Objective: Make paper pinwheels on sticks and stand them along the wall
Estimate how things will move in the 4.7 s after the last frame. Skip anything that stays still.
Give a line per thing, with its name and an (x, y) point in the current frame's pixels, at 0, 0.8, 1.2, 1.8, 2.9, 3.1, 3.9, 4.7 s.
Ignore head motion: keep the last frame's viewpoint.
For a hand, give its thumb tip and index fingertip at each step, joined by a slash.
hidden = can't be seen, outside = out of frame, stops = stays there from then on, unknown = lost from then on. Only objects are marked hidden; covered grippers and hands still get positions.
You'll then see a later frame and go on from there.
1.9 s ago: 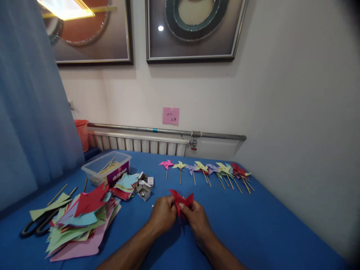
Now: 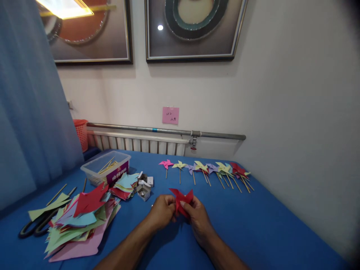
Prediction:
red paper pinwheel on a wooden stick: (181, 201) (186, 199) (186, 199) (176, 188) (175, 183) (175, 184) (170, 184) (172, 182)
left hand: (178, 205)/(178, 211) (179, 212)/(179, 213) (182, 212)/(180, 214) (178, 199)/(174, 202) (177, 193)/(170, 201) (173, 193)/(168, 200) (160, 180)/(156, 180) (164, 187)/(163, 192)
right hand: (180, 200)/(181, 198) (185, 198)/(185, 195) (185, 198)/(185, 195) (185, 193)/(185, 199) (175, 211)/(175, 213) stops

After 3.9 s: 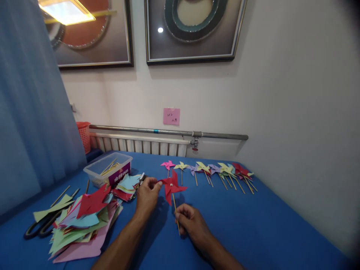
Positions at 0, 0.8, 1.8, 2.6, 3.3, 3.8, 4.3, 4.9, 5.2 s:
left hand: (161, 181)/(158, 181) (166, 189)/(164, 194) (178, 196)/(173, 202) (165, 187)/(164, 192) (179, 199)/(177, 203) (177, 197)/(174, 202) (175, 194)/(171, 202) (169, 188)/(166, 197) (168, 186)/(164, 194)

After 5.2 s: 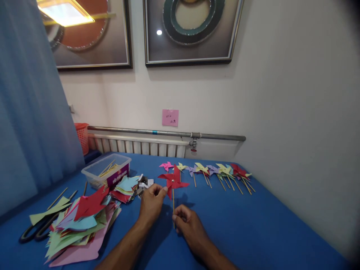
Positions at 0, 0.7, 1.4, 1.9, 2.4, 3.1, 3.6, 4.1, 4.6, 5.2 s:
red paper pinwheel on a wooden stick: (173, 181) (172, 182) (178, 179) (169, 175) (166, 176) (173, 173) (209, 161) (210, 166) stops
left hand: (166, 187)/(163, 195) (165, 188)/(162, 196) (178, 201)/(176, 206) (174, 195)/(171, 202) (174, 194)/(170, 201) (178, 201)/(175, 209) (177, 205)/(176, 211) (179, 210)/(178, 216) stops
right hand: (174, 216)/(174, 218) (174, 216)/(174, 219) (176, 210)/(178, 215) (176, 215)/(178, 219) (177, 214)/(177, 219) (183, 206)/(183, 212) (218, 184)/(216, 188) (220, 186)/(219, 189) stops

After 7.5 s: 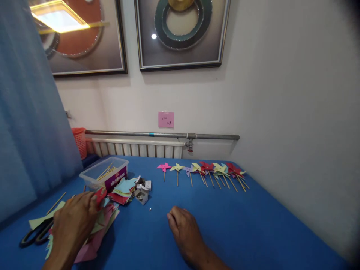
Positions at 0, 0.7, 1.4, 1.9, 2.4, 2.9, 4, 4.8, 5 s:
red paper square with diagonal cuts: (90, 202) (100, 196) (159, 200) (183, 208) (181, 202) (181, 205) (177, 208) stops
left hand: (97, 195)/(99, 197) (109, 202)/(111, 200) (161, 204)/(165, 200) (183, 201)/(186, 203) (174, 191)/(173, 197) (174, 193)/(172, 197) (170, 185)/(172, 195) (173, 187)/(168, 198) (174, 187)/(167, 198)
right hand: (171, 212)/(172, 223) (170, 211)/(174, 222) (178, 196)/(174, 202) (188, 190)/(175, 194) (184, 194)/(180, 195) (181, 195)/(179, 195) (179, 200)/(179, 199) stops

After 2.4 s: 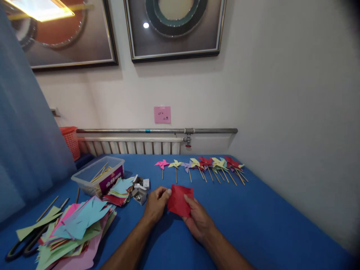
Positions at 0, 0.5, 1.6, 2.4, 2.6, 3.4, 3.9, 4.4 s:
red paper square with diagonal cuts: (180, 201) (179, 204) (176, 208) stops
left hand: (172, 190)/(171, 196) (172, 192)/(170, 196) (168, 184)/(171, 194) (171, 187)/(166, 198) (172, 186)/(165, 197) (172, 186)/(167, 198) (181, 197)/(178, 197) (181, 200)/(180, 197)
right hand: (182, 193)/(179, 194) (180, 194)/(177, 194) (178, 199)/(178, 197) (178, 198)/(177, 200) (177, 198)/(176, 199) (178, 197)/(175, 197) (180, 195)/(178, 196) unknown

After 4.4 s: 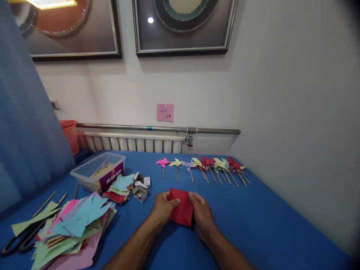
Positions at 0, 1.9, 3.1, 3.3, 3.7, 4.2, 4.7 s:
red paper square with diagonal cuts: (181, 207) (170, 194) (185, 199) (186, 198) stops
left hand: (183, 199)/(182, 197) (172, 187)/(169, 188) (183, 199)/(179, 203) (182, 198)/(177, 204) (180, 198)/(177, 204) (176, 189)/(175, 198) (180, 195)/(175, 202)

